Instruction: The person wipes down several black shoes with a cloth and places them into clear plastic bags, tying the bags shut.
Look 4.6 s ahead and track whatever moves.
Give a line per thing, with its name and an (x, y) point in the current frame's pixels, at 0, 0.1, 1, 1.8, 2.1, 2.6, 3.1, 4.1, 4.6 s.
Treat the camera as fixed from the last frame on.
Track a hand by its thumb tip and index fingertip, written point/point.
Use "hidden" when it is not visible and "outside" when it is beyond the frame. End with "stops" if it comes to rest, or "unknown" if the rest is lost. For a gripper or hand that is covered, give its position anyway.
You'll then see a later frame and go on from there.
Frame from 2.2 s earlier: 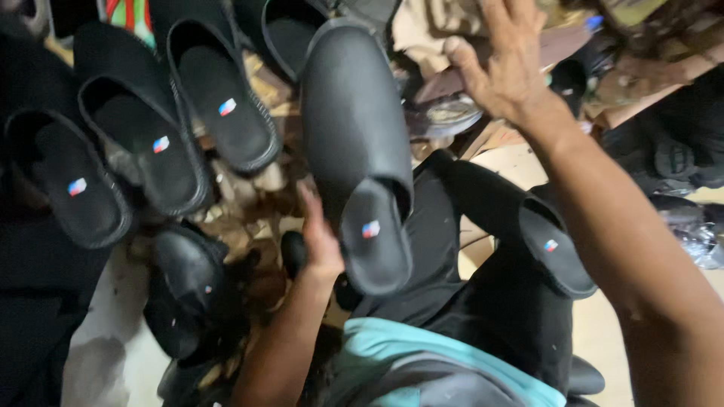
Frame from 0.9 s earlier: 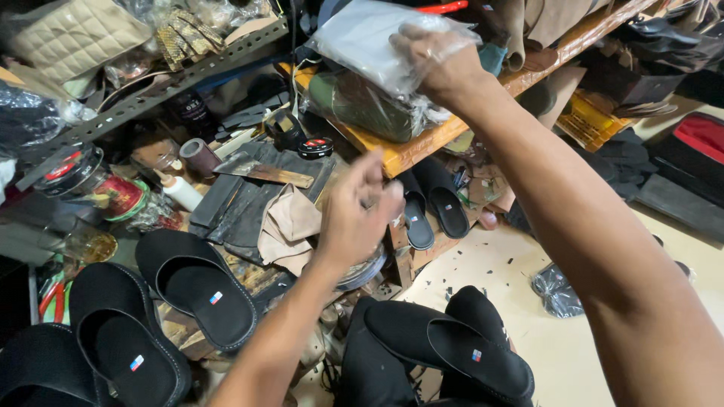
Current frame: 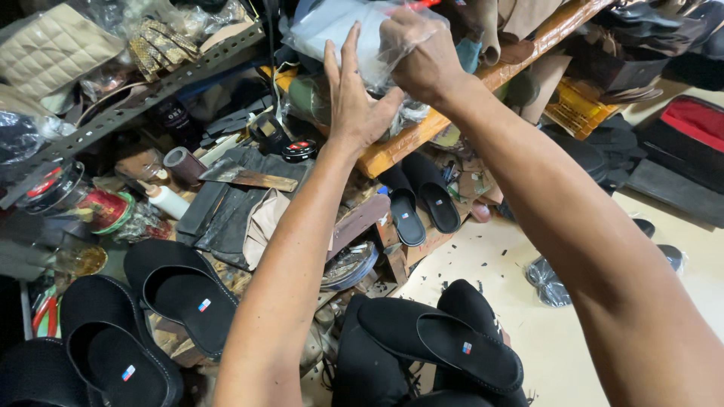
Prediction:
clear plastic bag: hidden hidden hidden hidden hidden hidden (410, 77) (423, 124) (552, 198)
pack of plastic bags: (360, 40) (363, 38) (356, 41) (342, 50) (330, 55) (341, 58) (348, 58) (361, 55) (354, 64)
left hand: (395, 94)/(357, 23) (397, 92)/(355, 26) (361, 95)/(351, 47) (370, 114)/(362, 77) (374, 131)/(359, 88) (372, 115)/(352, 66) (357, 56)/(359, 64) (366, 71)/(374, 56) (381, 102)/(306, 54)
right hand: (399, 43)/(393, 46) (404, 42)/(391, 40) (387, 73)/(379, 48) (411, 88)/(392, 69) (404, 89)/(376, 72) (401, 90)/(392, 94) (382, 105)/(383, 116) (470, 153)/(471, 161) outside

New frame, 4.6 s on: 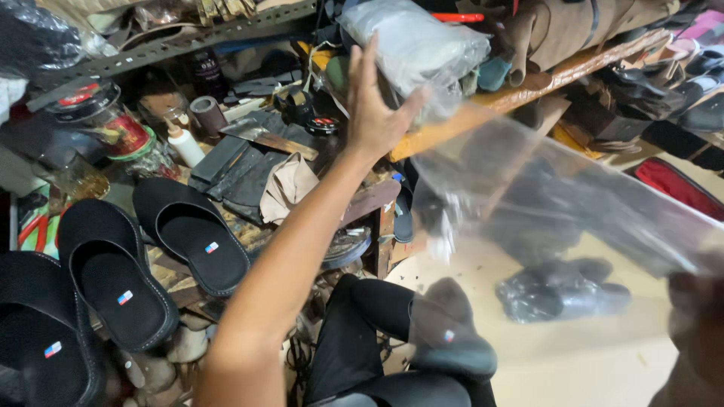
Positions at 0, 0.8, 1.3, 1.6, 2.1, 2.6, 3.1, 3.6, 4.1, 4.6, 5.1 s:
black slipper: (421, 322) (421, 322) (421, 322) (421, 322) (421, 322) (421, 322) (414, 322) (519, 301) (509, 333) (475, 302) (473, 307)
clear plastic bag: (543, 215) (403, 373) (365, 361) (343, 367) (339, 359) (372, 342) (329, 322) (406, 217) (451, 256) (461, 269) (474, 296)
left hand: (430, 89)/(374, 33) (375, 363)/(380, 357) (308, 362)/(317, 339) (293, 354)/(290, 328) (365, 394)/(357, 400) (317, 376)/(348, 363) (312, 332)/(299, 271) (392, 250)/(383, 202) (438, 272)/(450, 227) (463, 327)/(496, 300) (466, 346)/(478, 323)
right hand: (704, 269)/(705, 273) (438, 283)/(429, 277) (418, 378)/(405, 350) (414, 341)/(414, 374) outside (433, 307)/(451, 317) (451, 377)/(439, 331) outside/(530, 350) outside/(521, 372) (483, 364)/(497, 332) (462, 347)/(481, 334)

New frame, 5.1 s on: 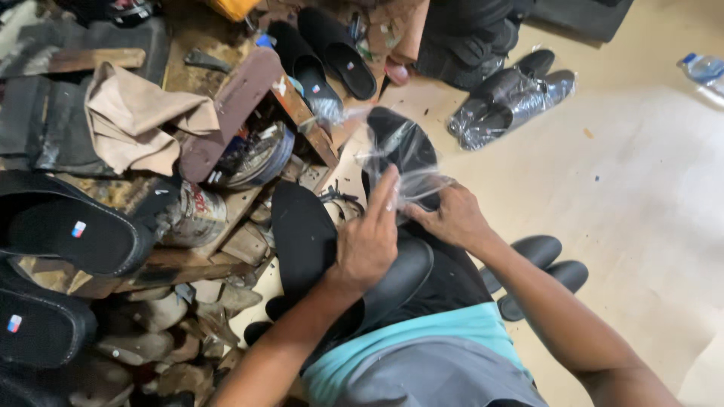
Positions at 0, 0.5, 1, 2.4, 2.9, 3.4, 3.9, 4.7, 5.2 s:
black slipper: (376, 294) (376, 294) (360, 301) (375, 298) (444, 256) (416, 250) (332, 244) (311, 234) (335, 210)
black slipper: (407, 161) (405, 164) (397, 179) (360, 128) (368, 134) (350, 207) (340, 221) (315, 209) (364, 197)
clear plastic bag: (385, 153) (390, 159) (397, 166) (367, 115) (373, 125) (347, 213) (328, 240) (311, 237) (342, 218)
left hand: (392, 209)/(398, 179) (370, 200)/(374, 152) (372, 158)/(380, 136) (335, 100)/(331, 48) (336, 135)/(325, 72) (382, 286)/(388, 236) (391, 323)/(395, 283) (337, 336)/(341, 326) (307, 318)/(298, 310)
right hand: (400, 207)/(418, 185) (431, 212)/(450, 190) (337, 333)/(343, 279) (416, 348)/(404, 301) (501, 340)/(482, 305) (457, 291)/(434, 274) (377, 296)/(360, 274) (326, 274)/(317, 243) (347, 232)/(348, 210)

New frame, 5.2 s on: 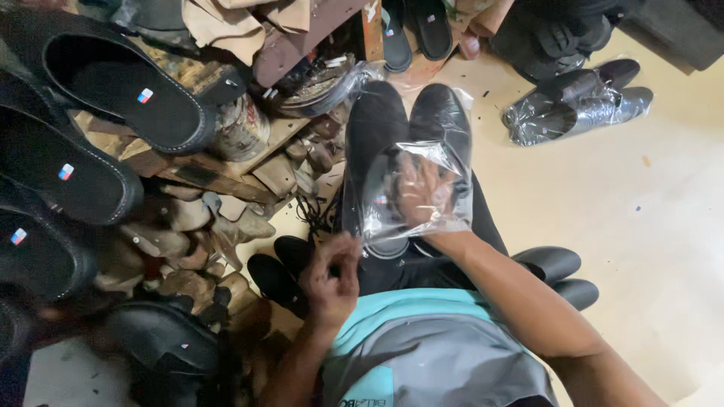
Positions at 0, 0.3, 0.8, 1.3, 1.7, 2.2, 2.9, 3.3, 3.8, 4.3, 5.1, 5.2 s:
black slipper: (377, 165) (375, 173) (367, 167) (372, 164) (368, 166) (378, 157) (464, 149) (408, 152) (357, 155) (353, 162) (345, 156) (345, 151)
black slipper: (441, 147) (436, 155) (430, 160) (431, 163) (428, 165) (426, 173) (477, 211) (458, 189) (414, 175) (407, 176) (393, 170) (396, 171)
clear plastic bag: (407, 164) (405, 174) (398, 177) (401, 175) (394, 176) (401, 168) (471, 175) (427, 173) (384, 170) (376, 176) (370, 166) (372, 166)
left hand: (356, 249)/(351, 238) (356, 242)/(356, 243) (331, 254)/(331, 248) (339, 257)/(339, 268) (321, 246)/(331, 266) (379, 215)/(348, 176) (420, 199)/(425, 205) (358, 216)/(365, 237) (341, 241)/(345, 265) (337, 270)/(342, 298) (364, 208)/(365, 207) (361, 205)/(360, 208)
right hand: (399, 183)/(405, 163) (380, 252)/(381, 182) (384, 261)/(381, 205) (409, 251)/(393, 212) (388, 248)/(370, 243) (423, 183)/(420, 187) (466, 193)/(463, 180) (360, 225)/(377, 221) (343, 231)/(341, 224) (344, 232)/(336, 225) (369, 217)/(360, 210) (368, 229)/(370, 226)

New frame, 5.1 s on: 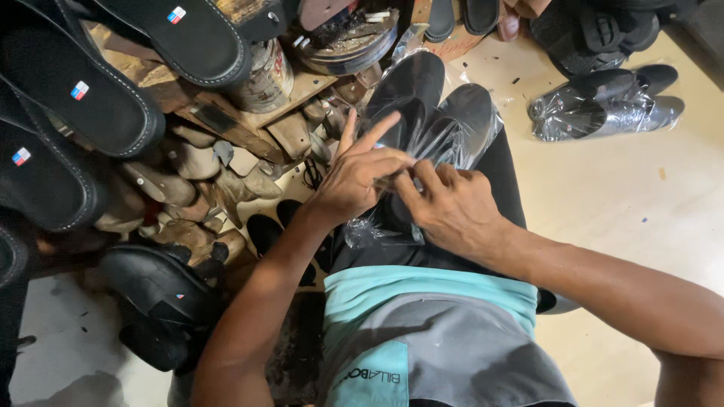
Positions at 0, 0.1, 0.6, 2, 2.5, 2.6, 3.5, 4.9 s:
black slipper: (398, 115) (397, 110) (397, 117) (399, 124) (398, 117) (401, 116) (415, 121) (522, 184)
black slipper: (450, 138) (451, 140) (446, 148) (456, 148) (454, 139) (457, 138) (476, 125) (578, 144)
clear plastic bag: (424, 130) (424, 131) (424, 137) (429, 137) (427, 130) (430, 128) (445, 129) (563, 166)
left hand: (409, 176)/(408, 176) (404, 172)/(401, 176) (409, 168)/(403, 177) (388, 211)/(385, 223) (376, 192)/(375, 200) (378, 195)/(386, 200) (449, 212)/(444, 215) (617, 192)/(593, 200)
right hand: (417, 186)/(407, 177) (411, 200)/(412, 196) (397, 227)/(411, 237) (368, 235)/(370, 241) (374, 253)/(382, 257) (376, 271)/(381, 263) (451, 222)/(457, 224) (639, 240)/(631, 243)

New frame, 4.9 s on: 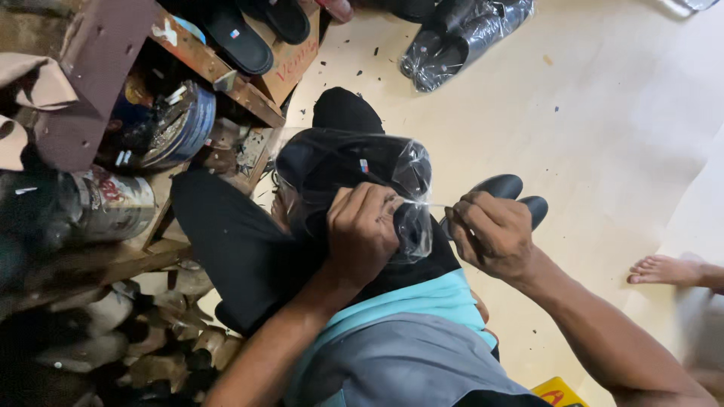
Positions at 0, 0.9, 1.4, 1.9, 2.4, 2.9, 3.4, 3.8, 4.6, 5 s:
black slipper: (322, 226) (351, 230) (376, 235) (421, 252) (372, 238) (376, 225) (354, 216) (357, 220) (355, 215) (349, 215)
black slipper: (351, 161) (361, 161) (368, 169) (404, 170) (361, 166) (361, 157) (365, 159) (373, 159) (367, 159) (356, 156)
clear plastic bag: (351, 187) (367, 190) (373, 189) (416, 197) (374, 194) (368, 182) (367, 181) (369, 183) (366, 182) (356, 185)
left hand: (399, 192)/(394, 203) (443, 182)/(435, 196) (436, 196)/(424, 201) (472, 189)/(448, 199) (443, 193)/(435, 195) (438, 182)/(432, 188) (441, 175)/(448, 174) (453, 187)/(446, 187) (444, 181)/(445, 177) (428, 178)/(429, 167)
right hand: (454, 215)/(454, 217) (470, 188)/(463, 215) (449, 216)/(453, 212) (544, 182)/(509, 189) (611, 141)/(621, 112) (450, 194)/(460, 181) (452, 186)/(454, 184) (457, 205)/(457, 199) (458, 184)/(459, 186) (458, 180)/(457, 186)

